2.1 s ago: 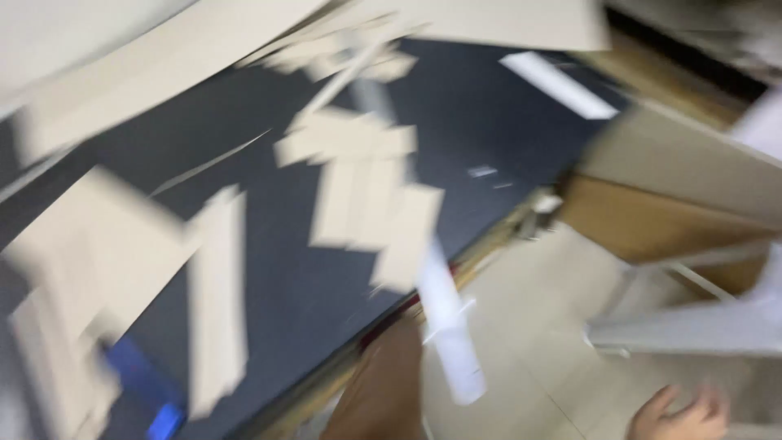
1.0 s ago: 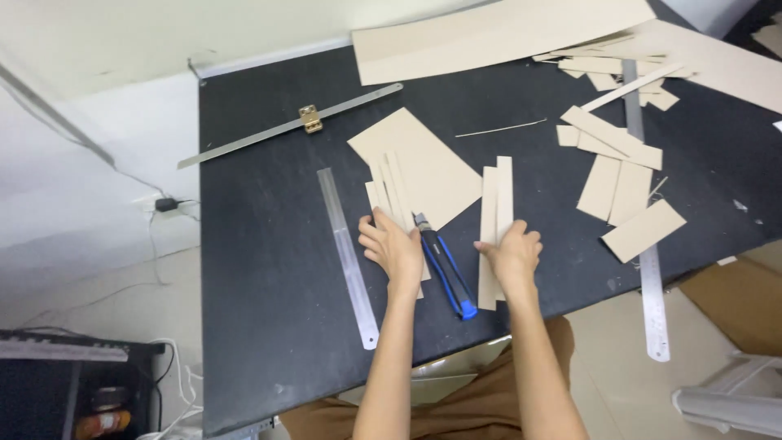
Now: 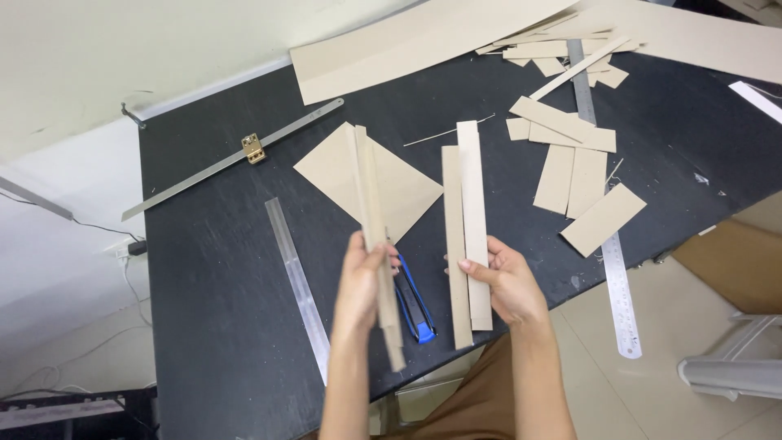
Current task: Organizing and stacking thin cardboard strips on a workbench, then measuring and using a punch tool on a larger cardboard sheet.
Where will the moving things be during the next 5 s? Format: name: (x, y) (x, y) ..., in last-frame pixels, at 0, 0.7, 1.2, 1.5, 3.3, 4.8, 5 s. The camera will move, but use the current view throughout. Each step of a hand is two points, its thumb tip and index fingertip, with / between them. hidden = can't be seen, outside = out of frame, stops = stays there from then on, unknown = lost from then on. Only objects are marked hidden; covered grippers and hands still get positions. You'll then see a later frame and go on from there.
bunch of narrow cardboard strips: (379, 244) (424, 194) (462, 210) (554, 142) (642, 157) hidden hidden
bunch of wider cardboard strips: (466, 232) (422, 177) (466, 203) (554, 142) (647, 157) hidden hidden
rectangular cardboard sheet: (367, 183) (367, 183) (367, 183) (367, 183) (355, 189) (274, 342) (269, 355)
left hand: (381, 245)/(383, 236) (456, 213)/(464, 202) (510, 257)/(494, 224) (485, 278)/(472, 242) (276, 405)/(267, 389) (139, 401)/(123, 390) unknown
right hand: (458, 264)/(458, 238) (480, 248)/(495, 199) (468, 236)/(468, 216) (547, 192)/(557, 196) (379, 226)/(415, 178) (282, 292)/(284, 300) (280, 198)/(266, 195)

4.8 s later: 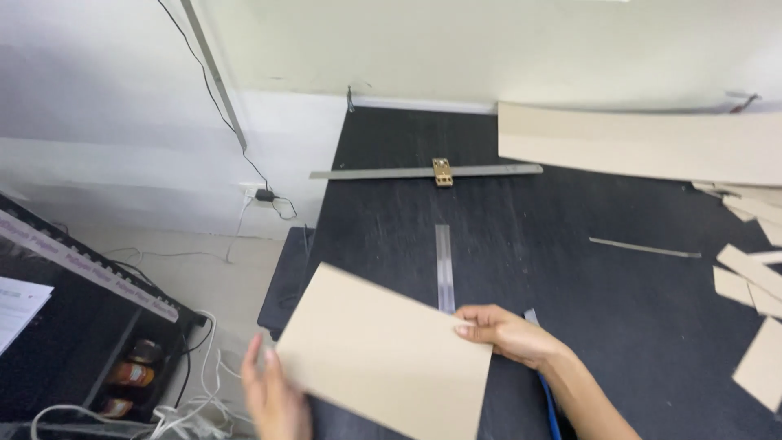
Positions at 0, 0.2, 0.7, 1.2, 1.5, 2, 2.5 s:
rectangular cardboard sheet: (385, 361) (372, 374) (343, 401) (321, 423) (402, 395) outside (481, 431)
long steel ruler with brass stop: (426, 172) (426, 172) (446, 168) (507, 329) (520, 411) outside outside
right hand: (454, 329)/(446, 335) (462, 232)/(448, 222) (493, 171)/(486, 170) (602, 343)/(587, 338) (625, 425)/(609, 422) outside outside

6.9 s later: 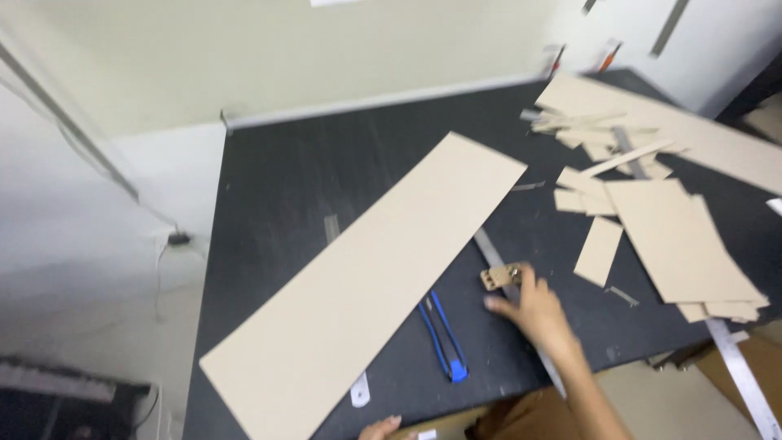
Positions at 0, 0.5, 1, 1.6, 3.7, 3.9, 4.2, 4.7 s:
long steel ruler with brass stop: (511, 291) (643, 289) (423, 426) outside hidden (472, 422) (511, 429) outside
right hand: (492, 295)/(523, 260) (655, 379)/(681, 338) (438, 425)/(450, 421) outside outside (444, 409)/(452, 425) (447, 438)/(451, 439) outside

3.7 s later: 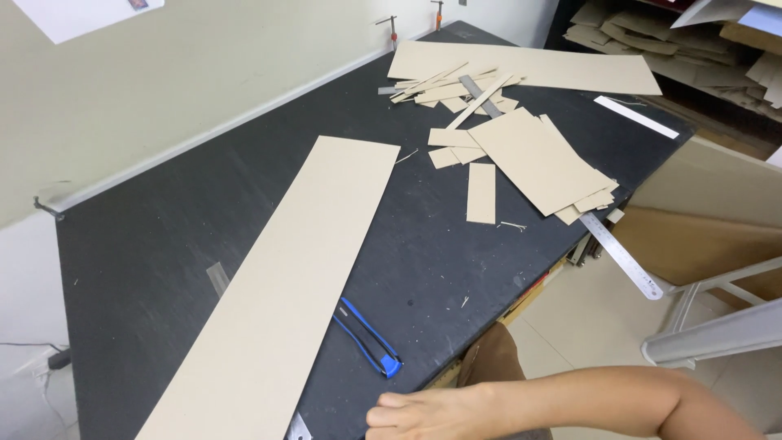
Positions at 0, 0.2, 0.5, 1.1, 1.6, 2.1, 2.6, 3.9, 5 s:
long steel ruler with brass stop: hidden (410, 414) (441, 406) outside outside hidden hidden outside outside
green-handled pliers: hidden hidden hidden hidden hidden outside outside (326, 426) (415, 309)
right hand: outside (377, 417)/(393, 426) outside outside outside/(22, 411) outside outside (344, 402)/(362, 393) outside

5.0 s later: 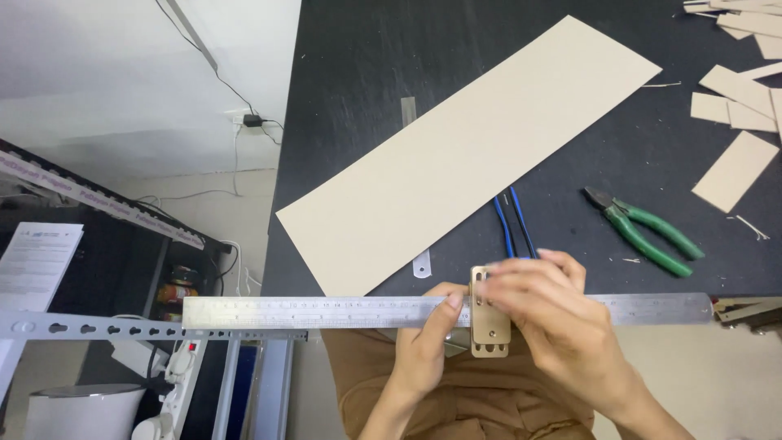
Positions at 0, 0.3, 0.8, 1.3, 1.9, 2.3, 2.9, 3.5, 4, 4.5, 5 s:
long steel ruler with brass stop: (447, 310) (439, 311) (433, 311) (423, 306) (422, 308) (421, 307) (417, 308) (411, 308) (410, 308) (410, 307) (421, 302)
left hand: (456, 295)/(480, 301) (459, 294)/(486, 299) (460, 292)/(472, 291) (434, 282)/(458, 303) (482, 298)/(468, 313) (483, 299)/(471, 312) (485, 298)/(472, 312) (484, 297)/(468, 314) (483, 298)/(470, 312) (481, 297)/(472, 313) (515, 305)/(481, 295)
right hand: (499, 311)/(482, 294) (498, 317)/(493, 271) (487, 346)/(480, 260) (519, 344)/(508, 252) (528, 346)/(518, 250) (526, 343)/(517, 251) (523, 344)/(515, 250) (523, 342)/(514, 249) (523, 341)/(514, 248) (523, 338)/(514, 247) (514, 326)/(503, 248)

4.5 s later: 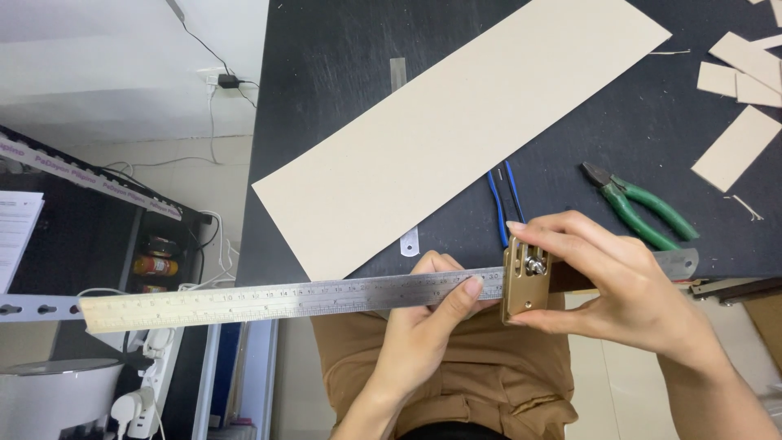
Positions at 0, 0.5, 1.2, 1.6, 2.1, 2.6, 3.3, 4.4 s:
long steel ruler with brass stop: (396, 291) (409, 285) (388, 286) (419, 275) (442, 264) (445, 269) (394, 239) (242, 190)
long cardboard sheet: (459, 131) (459, 131) (459, 131) (459, 131) (459, 131) (459, 131) (459, 131) (429, 97)
left hand: (474, 282)/(464, 298) (510, 290)/(474, 278) (494, 275)/(466, 271) (472, 270)/(444, 271) (468, 272)/(437, 273) (463, 278)/(434, 275) (484, 281)/(464, 286) (213, 209)/(206, 204)
right hand: (516, 325)/(513, 228) (507, 311)/(500, 228) (476, 273)/(526, 258) (466, 257)/(497, 247) (479, 235)/(493, 240) (475, 245)/(505, 251) (510, 246)/(520, 272) (497, 119)/(530, 107)

